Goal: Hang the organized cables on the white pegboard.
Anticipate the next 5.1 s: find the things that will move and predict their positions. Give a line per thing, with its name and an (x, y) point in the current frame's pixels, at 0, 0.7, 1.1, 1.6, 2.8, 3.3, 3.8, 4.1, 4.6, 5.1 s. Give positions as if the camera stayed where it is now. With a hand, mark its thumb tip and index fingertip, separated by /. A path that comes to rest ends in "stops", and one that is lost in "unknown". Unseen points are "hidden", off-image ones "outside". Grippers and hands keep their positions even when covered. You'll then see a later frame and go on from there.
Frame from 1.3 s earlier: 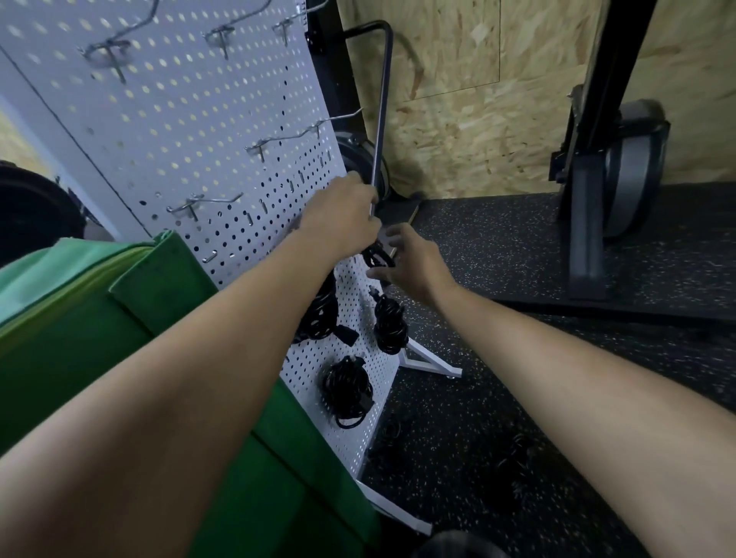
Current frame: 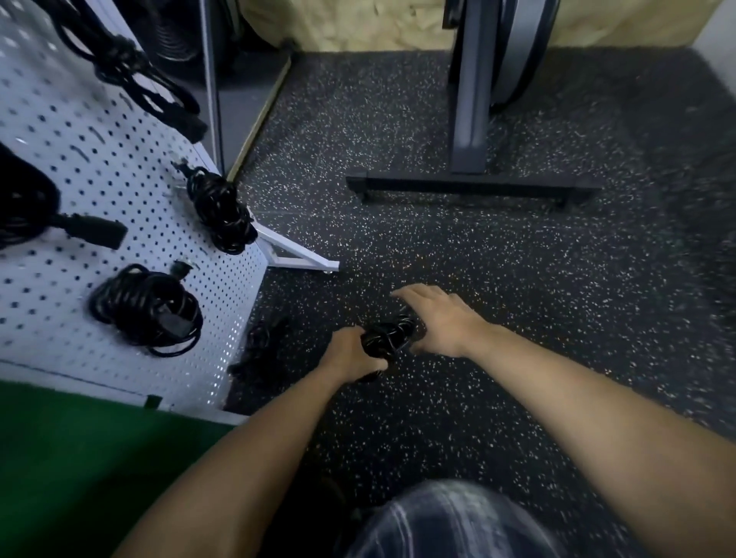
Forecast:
thick coiled black cable bundle: (386, 338) (266, 101) outside hidden hidden hidden outside stops
left hand: (385, 367)/(369, 353) outside unknown
right hand: (411, 351)/(393, 288) (260, 185)/(309, 83) outside outside outside outside outside (248, 256)/(271, 179) (321, 316)/(324, 269) (329, 332)/(327, 293)

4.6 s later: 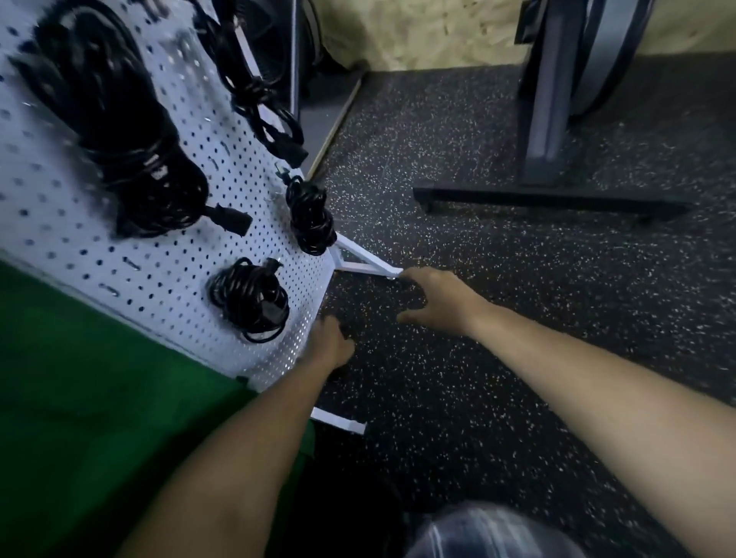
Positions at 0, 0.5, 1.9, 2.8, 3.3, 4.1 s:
small looped black cable bundle: (322, 357) (324, 350) outside outside outside outside
left hand: (350, 344)/(338, 335) (348, 374)/(326, 355) unknown
right hand: (397, 317)/(400, 273) (400, 334)/(398, 296) outside outside outside outside

